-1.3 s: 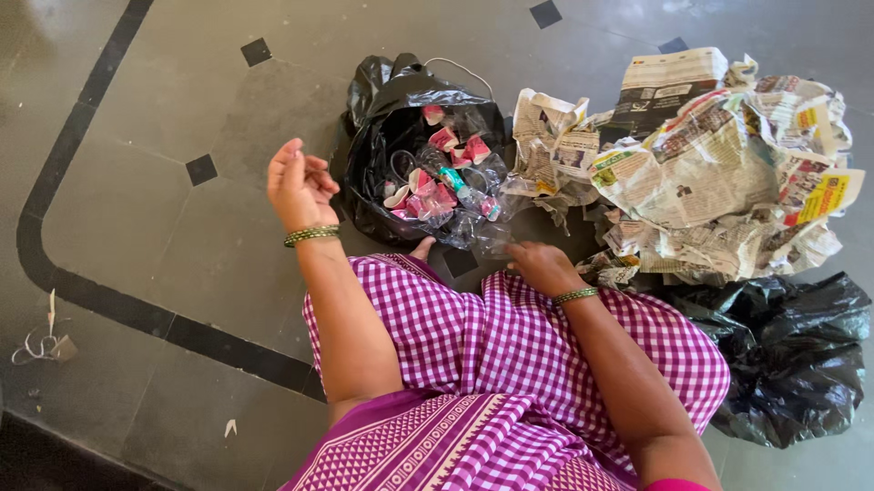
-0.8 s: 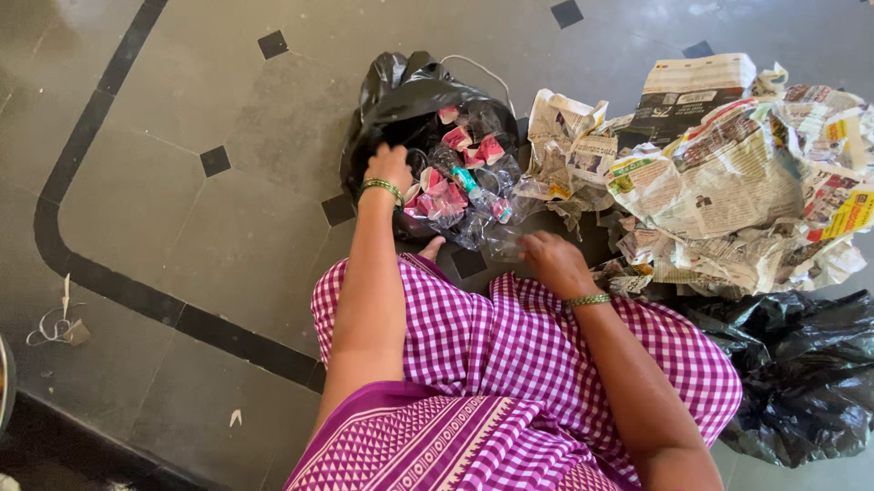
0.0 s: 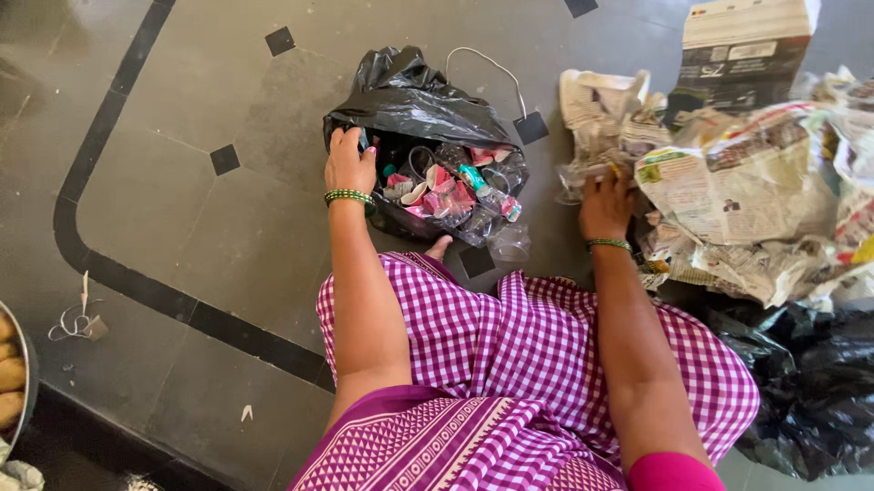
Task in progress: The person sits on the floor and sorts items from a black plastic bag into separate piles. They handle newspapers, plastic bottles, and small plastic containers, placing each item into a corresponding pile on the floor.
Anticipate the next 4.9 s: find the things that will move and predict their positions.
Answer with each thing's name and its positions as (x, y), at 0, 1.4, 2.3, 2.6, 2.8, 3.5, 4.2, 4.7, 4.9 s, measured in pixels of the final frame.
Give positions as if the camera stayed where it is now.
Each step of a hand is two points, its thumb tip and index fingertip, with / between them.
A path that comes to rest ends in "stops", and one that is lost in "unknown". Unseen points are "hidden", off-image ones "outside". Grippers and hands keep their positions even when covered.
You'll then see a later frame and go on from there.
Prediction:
clear plastic cup: (509, 244) (508, 241) (559, 219) (538, 210) (524, 216) (536, 212) (563, 215) (586, 218) (586, 218)
small pink paper cup: (509, 209) (509, 209) (509, 209) (509, 209) (509, 209) (509, 209) (509, 209) (515, 220) (524, 219)
left hand: (372, 150)/(356, 131) (463, 206)/(463, 160) (454, 171)/(458, 170) (431, 166)/(434, 151) (485, 215)/(497, 163) (506, 213)/(503, 178) (495, 182)/(487, 170) (502, 189)/(496, 178) (502, 196)/(499, 184)
right hand: (591, 189)/(592, 174) (521, 250)/(531, 228) (579, 219)/(577, 208) (552, 218)/(546, 205) (530, 219)/(527, 211) (534, 227)/(553, 186) (542, 217)/(549, 186) (524, 224)/(524, 218) (527, 227)/(532, 219)

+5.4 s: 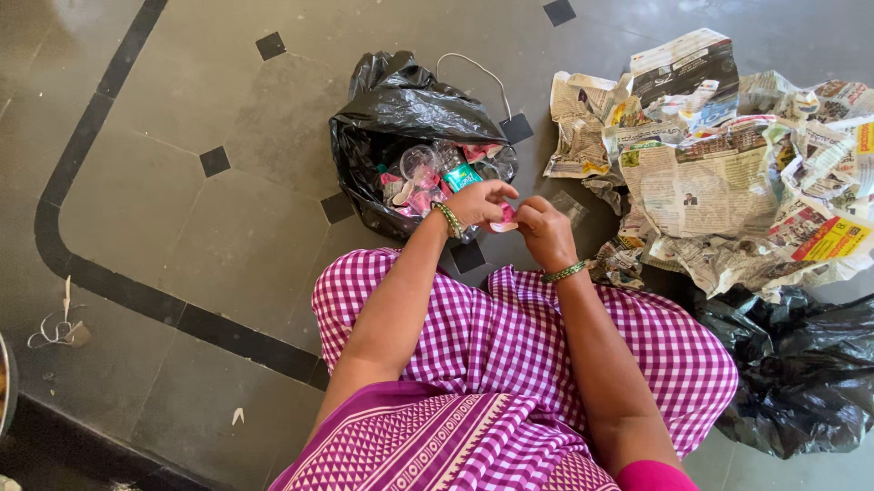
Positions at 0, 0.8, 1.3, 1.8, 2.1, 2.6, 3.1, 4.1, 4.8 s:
small pink paper cup: (504, 218) (502, 215) (511, 209) (515, 211) (523, 218) (519, 206) (555, 195) hidden (544, 214)
left hand: (503, 214)/(517, 196) (503, 212)/(510, 199) (507, 199)/(512, 195) (509, 201)/(512, 196) (519, 208)/(516, 204) (513, 196)/(511, 185) (475, 157)/(472, 154) (447, 158)/(440, 152) (450, 160)/(444, 153)
right hand: (514, 220)/(518, 218) (507, 225)/(508, 215) (527, 201)/(530, 201) (528, 215)/(524, 198) (538, 204)/(535, 199) (538, 199)/(540, 183) (552, 200)/(564, 181) (525, 226)/(537, 193) (493, 221)/(496, 201)

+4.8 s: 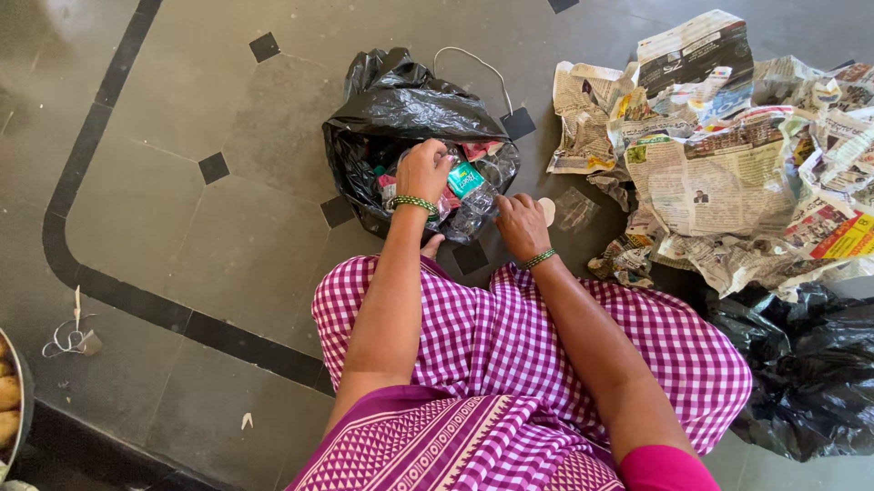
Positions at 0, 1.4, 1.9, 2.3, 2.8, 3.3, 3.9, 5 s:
plastic bottle with green label: (464, 180) (495, 198) (489, 179) (497, 184) (505, 195) (509, 205) (510, 159) (522, 172)
left hand: (448, 158)/(442, 151) (507, 217)/(514, 163) (511, 188)/(495, 152) (513, 186)/(503, 159) (516, 201)/(514, 150) (522, 202)/(520, 166) (472, 143)/(466, 131) (436, 141)/(441, 143)
right hand: (495, 219)/(497, 198) (562, 183)/(550, 187) (517, 211)/(527, 183) (487, 221)/(526, 174) (499, 222)/(523, 177) (507, 208)/(519, 191) (517, 208)/(537, 181) (524, 199)/(556, 185)

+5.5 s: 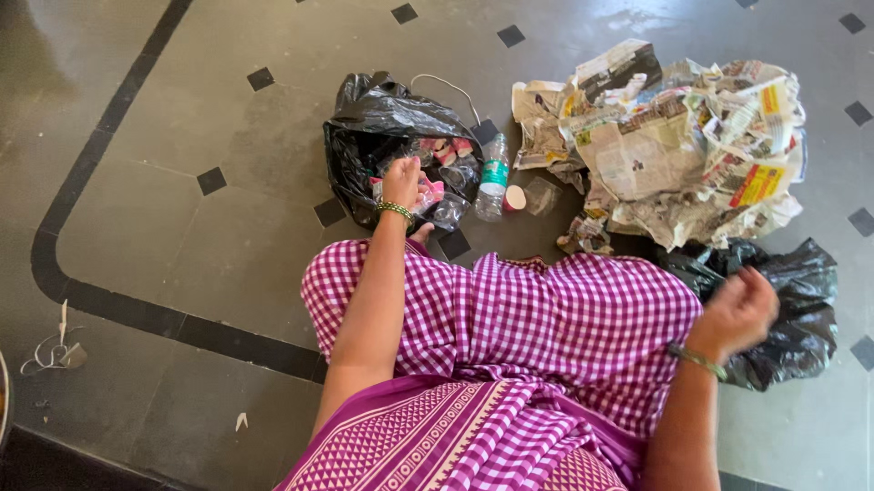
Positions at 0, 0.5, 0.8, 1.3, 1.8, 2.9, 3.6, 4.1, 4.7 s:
clear plastic cup: (448, 213) (448, 213) (448, 213) (448, 213) (448, 213) (460, 189) (483, 195) (483, 186) (482, 194)
left hand: (417, 158)/(419, 165) (433, 179)/(432, 183) (430, 182)/(431, 187) (426, 167)/(428, 168) (414, 160)/(416, 162) (463, 213)/(453, 174) (473, 214)/(475, 186) (473, 210)/(481, 173) (469, 169)/(470, 178)
right hand: (739, 284)/(745, 275) (648, 430)/(679, 437) (637, 431)/(677, 431) (683, 380)/(689, 372) (541, 234)/(549, 213) (475, 201)/(471, 188) (476, 206)/(500, 168) (490, 195)/(498, 193) (484, 199)/(484, 193)

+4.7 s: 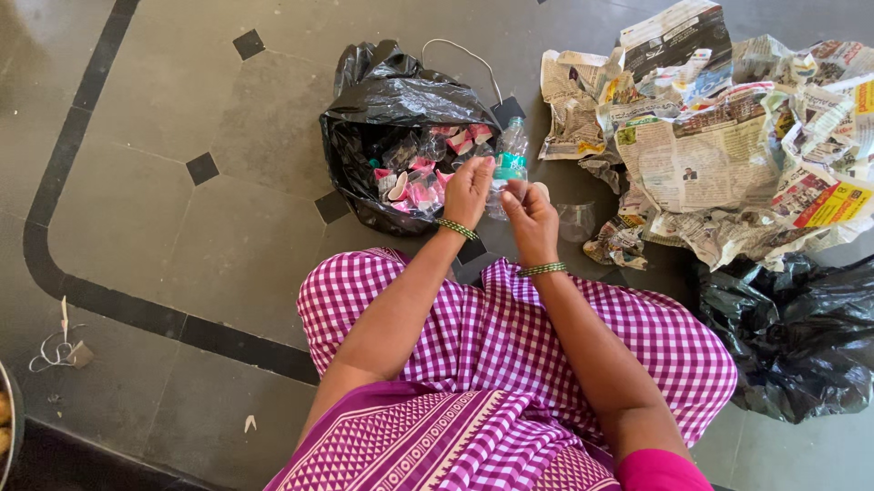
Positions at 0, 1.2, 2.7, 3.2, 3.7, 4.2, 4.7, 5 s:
clear plastic cup: (576, 221) (576, 221) (576, 221) (576, 221) (571, 221) (566, 222) (534, 199) (527, 197)
clear plastic cup: (503, 191) (516, 187) (517, 198) (568, 176) (545, 167) stops
left hand: (489, 161)/(489, 169) (496, 164)/(505, 158) (495, 165)/(507, 175) (477, 156)/(492, 165) (482, 159)/(499, 170) (483, 161)/(498, 172) (530, 214)/(521, 187) (526, 204)/(520, 189)
right hand: (506, 197)/(505, 189) (518, 195)/(518, 178) (538, 185)/(538, 185) (579, 177)/(583, 168) (562, 183)/(566, 168) (570, 208)/(569, 198) (557, 196)/(559, 190) (549, 189)/(548, 186)

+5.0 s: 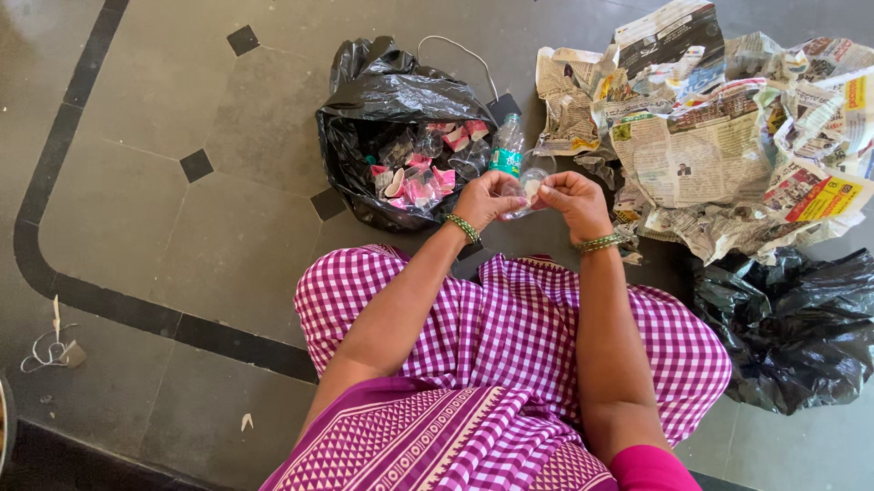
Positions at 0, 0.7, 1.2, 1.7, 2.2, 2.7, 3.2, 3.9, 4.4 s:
clear plastic cup: (524, 194) (521, 181) (519, 182) (517, 185) (515, 182) (521, 181) (518, 183) (514, 174) (550, 169)
left hand: (522, 202)/(516, 187) (512, 185)/(504, 170) (518, 200)/(513, 156) (509, 178)/(508, 172) (508, 175)/(509, 163) (502, 167)/(513, 163) (494, 160)/(513, 165) (502, 169)/(504, 158) (470, 142)/(477, 144)
right hand: (545, 187)/(543, 184) (536, 198)/(536, 191) (539, 192)/(539, 183) (536, 193)/(534, 185) (526, 197)/(527, 187) (519, 193)/(530, 170) (520, 192)/(529, 171) (528, 189)/(530, 182) (567, 178)/(570, 171)

